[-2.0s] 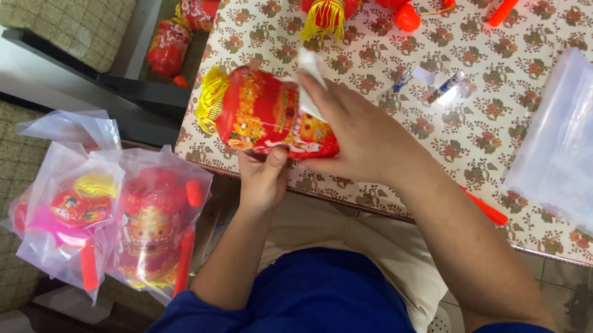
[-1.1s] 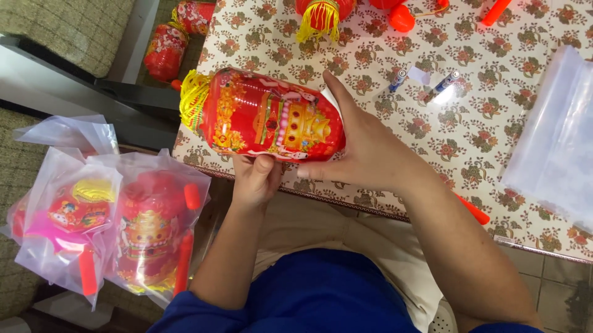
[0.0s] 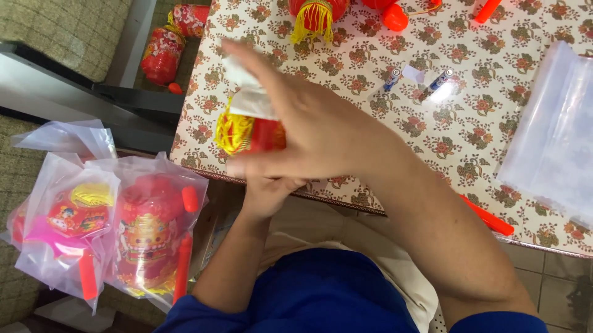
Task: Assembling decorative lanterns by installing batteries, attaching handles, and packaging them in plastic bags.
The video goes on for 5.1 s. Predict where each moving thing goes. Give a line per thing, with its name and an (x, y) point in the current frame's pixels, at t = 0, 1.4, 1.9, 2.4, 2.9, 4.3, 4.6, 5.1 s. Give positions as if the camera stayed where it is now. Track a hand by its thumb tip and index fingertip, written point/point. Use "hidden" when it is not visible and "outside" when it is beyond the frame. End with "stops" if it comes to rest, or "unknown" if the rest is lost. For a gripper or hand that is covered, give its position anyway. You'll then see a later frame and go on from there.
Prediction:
red lantern with yellow tassel: (271, 134) (276, 131) (267, 140) (268, 154) (260, 139) (247, 122) (247, 120) (248, 127)
white tissue: (248, 91) (264, 95) (286, 99) (271, 123) (295, 113) (333, 86) (319, 112) (380, 90)
left hand: (297, 175)/(290, 137) (299, 164)/(284, 113) (298, 173)/(275, 119) (294, 193)/(295, 148) (245, 184)/(255, 133) (223, 150)/(240, 108) (222, 147)/(245, 108) (240, 168)/(241, 118)
right hand: (228, 166)/(220, 51) (267, 166)/(261, 75) (272, 178)/(284, 93) (278, 190)/(267, 107) (290, 189)/(286, 102) (346, 93)/(332, 85) (319, 145)/(327, 127) (386, 110)/(395, 104)

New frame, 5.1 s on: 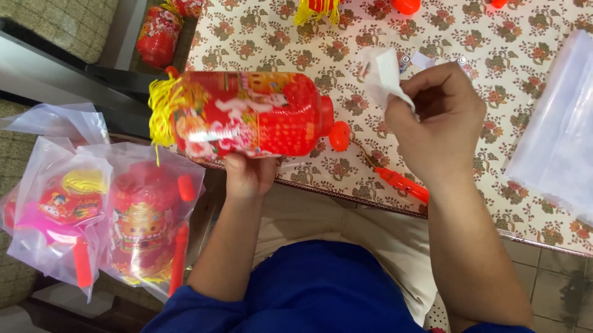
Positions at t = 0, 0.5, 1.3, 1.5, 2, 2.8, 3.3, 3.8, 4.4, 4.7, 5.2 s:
red lantern with yellow tassel: (246, 115) (255, 146) (267, 162) (258, 135) (243, 108) (250, 112) (256, 97) (273, 86) (237, 71) (250, 67) (235, 73)
white tissue: (387, 79) (284, 91) (267, 105) (293, 90) (272, 83) (207, 55) (233, 30) (264, 7) (296, 67) (322, 87) (328, 116)
red lantern handle stick: (406, 186) (406, 186) hidden hidden hidden hidden hidden (328, 203) (326, 213) (300, 206) (305, 204)
left hand: (236, 159)/(238, 105) (267, 137)/(292, 131) (226, 135)/(256, 98) (234, 151)/(244, 100) (248, 151)/(244, 97) (260, 151)/(253, 98) (238, 131)/(236, 88) (290, 139)/(239, 81) (241, 114)/(237, 73) (248, 116)/(251, 74) (213, 110)/(239, 74)
right hand: (393, 100)/(403, 94) (296, 160)/(298, 99) (308, 148)/(278, 95) (301, 146)/(291, 70) (271, 169)/(276, 64) (229, 138)/(205, 48) (231, 120)/(232, 19) (231, 93)/(244, 33) (277, 80)/(260, 57) (277, 125)/(281, 81) (329, 88)/(316, 89)

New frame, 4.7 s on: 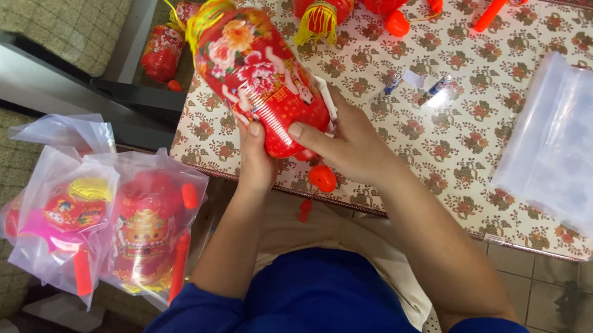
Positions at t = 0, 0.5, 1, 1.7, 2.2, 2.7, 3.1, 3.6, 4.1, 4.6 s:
red lantern with yellow tassel: (259, 81) (246, 87) (249, 76) (248, 81) (274, 94) (275, 91) (293, 87) (314, 96) (318, 86) (320, 86)
white tissue: (326, 100) (330, 127) (422, 117) stops
red lantern handle stick: (305, 210) (310, 209) (308, 210) (350, 194) (359, 186) (366, 195) (352, 181) (346, 157) stops
left hand: (258, 126)/(259, 88) (225, 120)/(249, 87) (222, 108)/(253, 75) (249, 101)/(246, 86) (294, 108)/(235, 97) (265, 113)/(194, 94) (291, 125)/(285, 60) (319, 141)/(316, 91) (347, 144)/(353, 104) (346, 147)/(352, 120)
right hand: (287, 133)/(289, 94) (333, 101)/(319, 102) (401, 162)/(427, 129) (359, 180)/(348, 176) (375, 172)/(377, 173) (400, 175)/(397, 162) (367, 180)/(364, 165) (384, 141)/(391, 125) (394, 115)/(398, 111) (520, 138)/(546, 122)

